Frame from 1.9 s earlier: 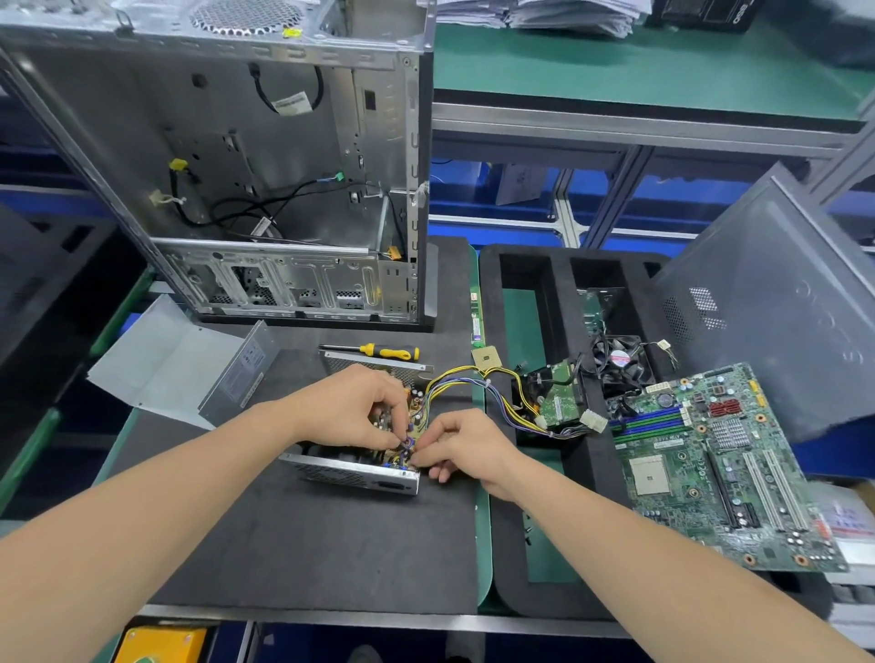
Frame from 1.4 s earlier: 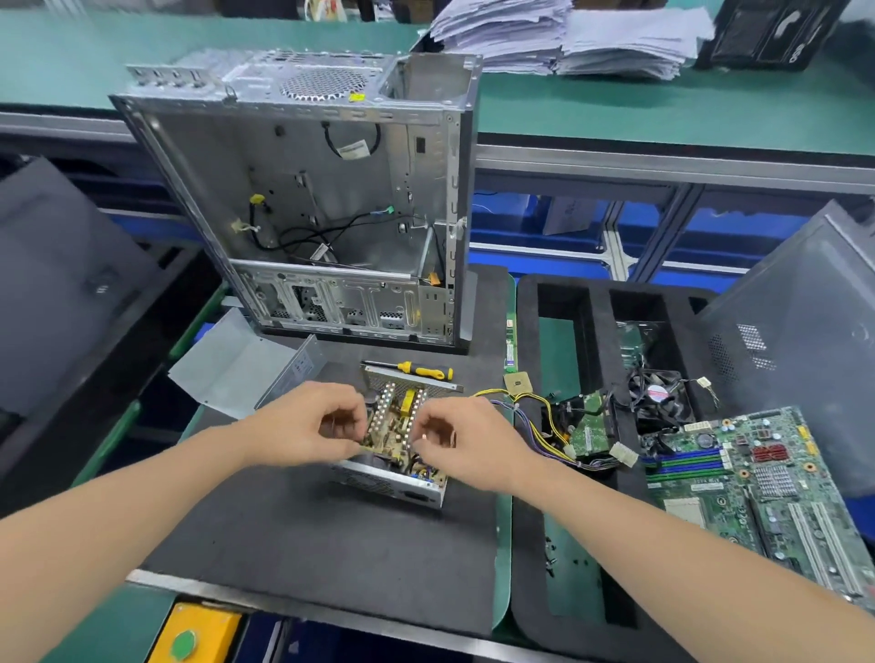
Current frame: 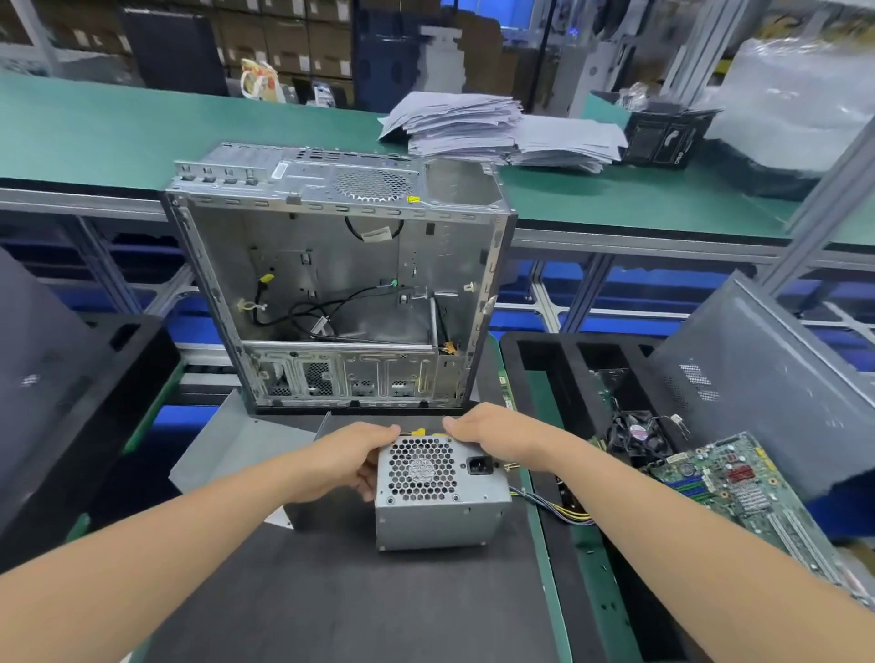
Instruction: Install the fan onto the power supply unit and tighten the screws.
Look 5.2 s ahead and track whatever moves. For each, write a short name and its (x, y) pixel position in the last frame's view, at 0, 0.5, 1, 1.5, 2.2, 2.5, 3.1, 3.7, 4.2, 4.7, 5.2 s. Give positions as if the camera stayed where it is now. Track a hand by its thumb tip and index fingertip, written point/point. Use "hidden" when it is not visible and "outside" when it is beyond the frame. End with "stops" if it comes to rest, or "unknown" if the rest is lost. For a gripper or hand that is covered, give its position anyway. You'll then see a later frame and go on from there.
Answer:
left hand: (401, 429)/(405, 466) (404, 427)/(405, 460) (410, 419)/(407, 467) (508, 405)/(507, 416) (571, 537)/(592, 542) (566, 521)/(582, 505) (563, 502)/(576, 495) (526, 390)/(554, 396) (438, 439)/(435, 450) (438, 440)/(448, 448) (437, 445)/(449, 443)
right hand: (439, 416)/(467, 451) (449, 414)/(466, 451) (446, 412)/(473, 449) (524, 423)/(519, 444) (620, 544)/(611, 550) (586, 548)/(585, 535) (605, 558)/(587, 548) (569, 450)/(568, 469) (451, 410)/(446, 412) (460, 430)/(450, 421) (452, 441)/(446, 437)

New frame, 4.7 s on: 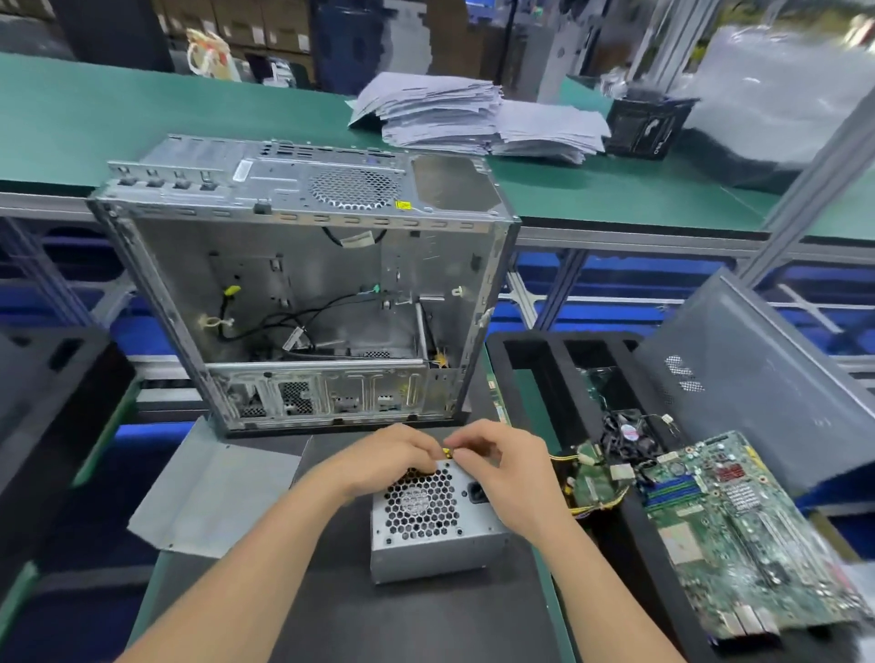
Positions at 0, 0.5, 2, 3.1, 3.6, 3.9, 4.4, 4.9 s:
yellow and black screwdriver: (446, 452) (446, 452) (446, 452) (446, 452) (446, 452) (446, 452) (446, 452) (431, 436)
left hand: (435, 464)/(447, 474) (434, 471)/(448, 469) (429, 473)/(440, 474) (428, 474)/(442, 473) (435, 472)/(436, 477) (451, 466)/(443, 477) (449, 470)/(439, 481) (453, 474)/(446, 482)
right hand: (459, 452)/(448, 445) (450, 466)/(445, 463) (451, 465)/(446, 454) (448, 464)/(442, 455) (445, 470)/(442, 461) (446, 473)/(451, 458) (469, 438)/(462, 426) (446, 444)/(448, 431)

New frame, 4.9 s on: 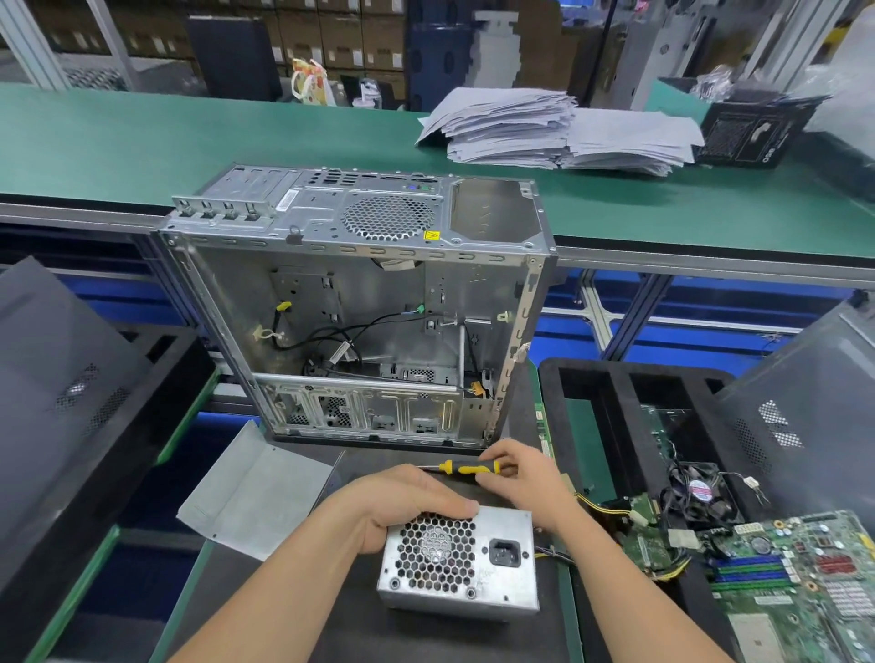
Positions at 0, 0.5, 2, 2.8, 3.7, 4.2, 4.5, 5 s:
yellow and black screwdriver: (461, 468) (529, 418) (502, 458) (504, 461) (499, 456) (485, 444) (491, 446) (475, 439)
right hand: (478, 477)/(482, 463) (545, 395)/(546, 396) (503, 441)/(502, 421) (501, 447)/(508, 432) (480, 458)/(486, 454) (460, 448)/(502, 444) (451, 444)/(470, 442) (448, 444)/(470, 440)

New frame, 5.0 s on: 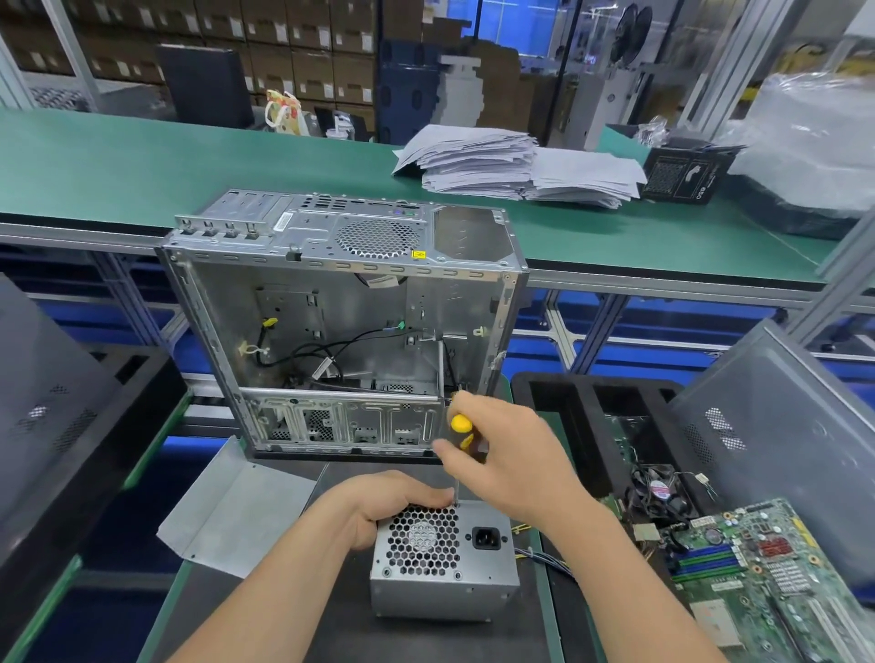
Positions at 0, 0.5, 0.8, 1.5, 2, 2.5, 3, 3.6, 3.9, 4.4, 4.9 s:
yellow and black screwdriver: (462, 435) (470, 443) (463, 441) (505, 416) (481, 475) (503, 498) (520, 568) (496, 652) (497, 638) stops
left hand: (455, 502)/(453, 516) (455, 506)/(452, 517) (456, 502)/(455, 517) (459, 500)/(454, 514) (441, 474)/(458, 462) (461, 459)/(474, 454) (515, 497)/(545, 495) (548, 514)/(580, 516) (583, 540)/(614, 539) (606, 638)/(611, 624) (611, 629)/(608, 612)
right hand: (436, 443)/(457, 438) (441, 448)/(440, 442) (445, 461)/(442, 449) (484, 411)/(496, 407) (484, 480)/(510, 487) (498, 504)/(506, 494) (529, 589)/(543, 586) (508, 651)/(536, 640) (584, 587)/(599, 602) (671, 652)/(692, 650) (669, 649)/(696, 652)

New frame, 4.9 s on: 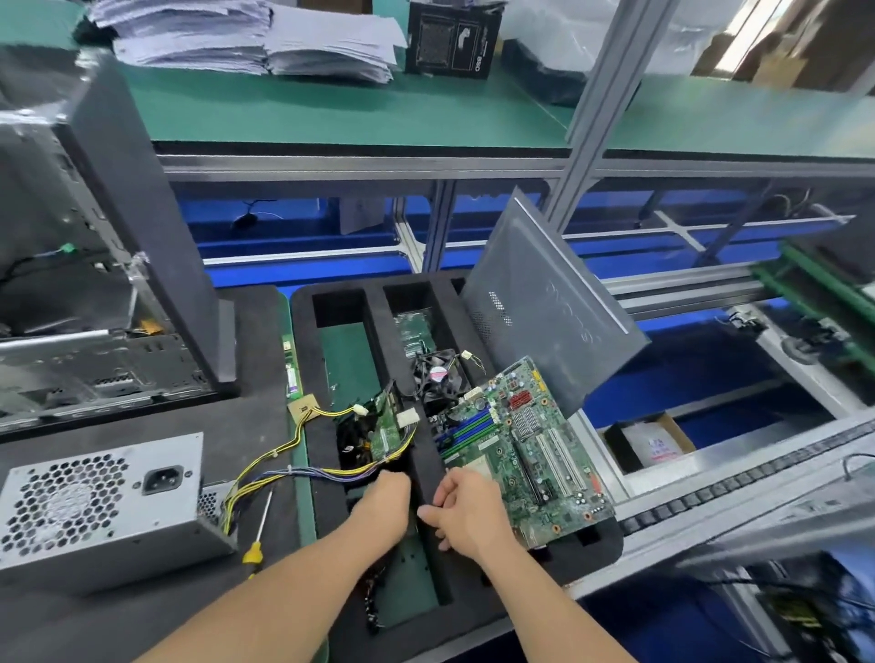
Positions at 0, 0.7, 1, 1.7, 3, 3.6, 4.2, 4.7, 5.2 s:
yellow and black screwdriver: (254, 552) (257, 583) (284, 568) (168, 381) (152, 367) (153, 374) (159, 343) (90, 359) (71, 365)
small screw: hidden hidden hidden (99, 361) (23, 368) outside outside outside outside
left hand: (389, 510)/(393, 495) (172, 402)/(160, 390) (101, 418)/(80, 405) (63, 368)/(87, 366) (22, 365)/(42, 366) (15, 384)/(56, 382) (38, 452)/(76, 465) (46, 462)/(78, 470) (21, 489)/(73, 465)
right hand: (427, 511)/(445, 507) (221, 566)/(252, 526) (248, 566)/(276, 502) (113, 392)/(95, 386) (89, 370)/(99, 357) (90, 375)/(109, 365) (88, 351)/(135, 314) (15, 372)/(3, 313) outside

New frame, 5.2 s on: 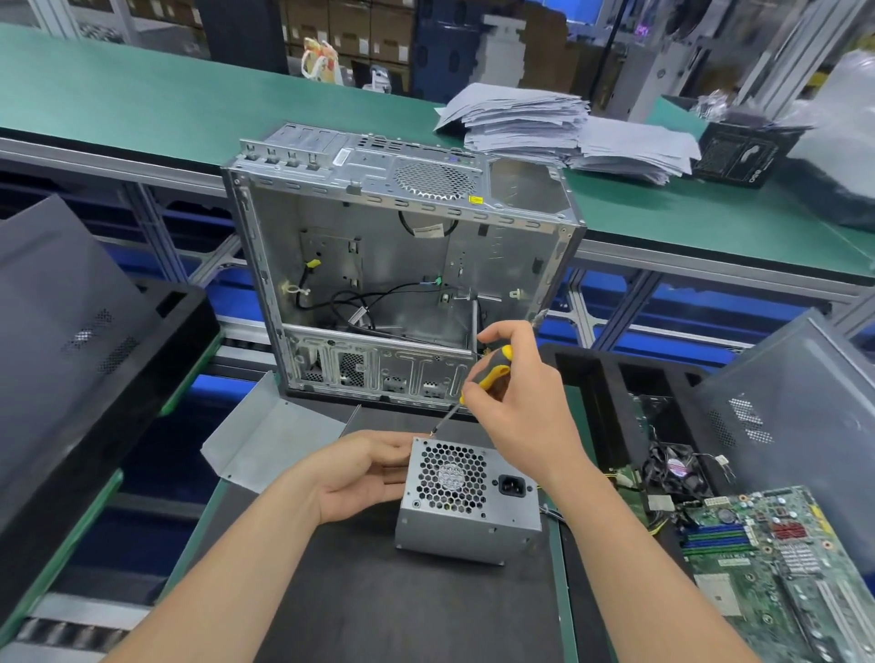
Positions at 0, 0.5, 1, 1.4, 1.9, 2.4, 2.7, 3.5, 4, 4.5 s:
yellow and black screwdriver: (481, 380) (473, 383) (447, 378) (437, 368) (445, 374) (422, 375) (420, 372) (447, 370) (451, 369) (443, 375)
left hand: (418, 457)/(441, 450) (417, 460)/(438, 455) (417, 458)/(438, 453) (425, 452)/(445, 453) (425, 447)/(441, 455) (426, 444)/(442, 452) (431, 435)/(443, 452) (426, 443)/(440, 456) stops
right hand: (469, 385)/(481, 344) (456, 392)/(463, 348) (440, 393)/(431, 357) (405, 375)/(448, 366) (421, 373)/(445, 364) (387, 389)/(435, 370) (405, 394)/(406, 375) (411, 379)/(464, 366) (408, 373)/(459, 377) (413, 383)/(453, 366)

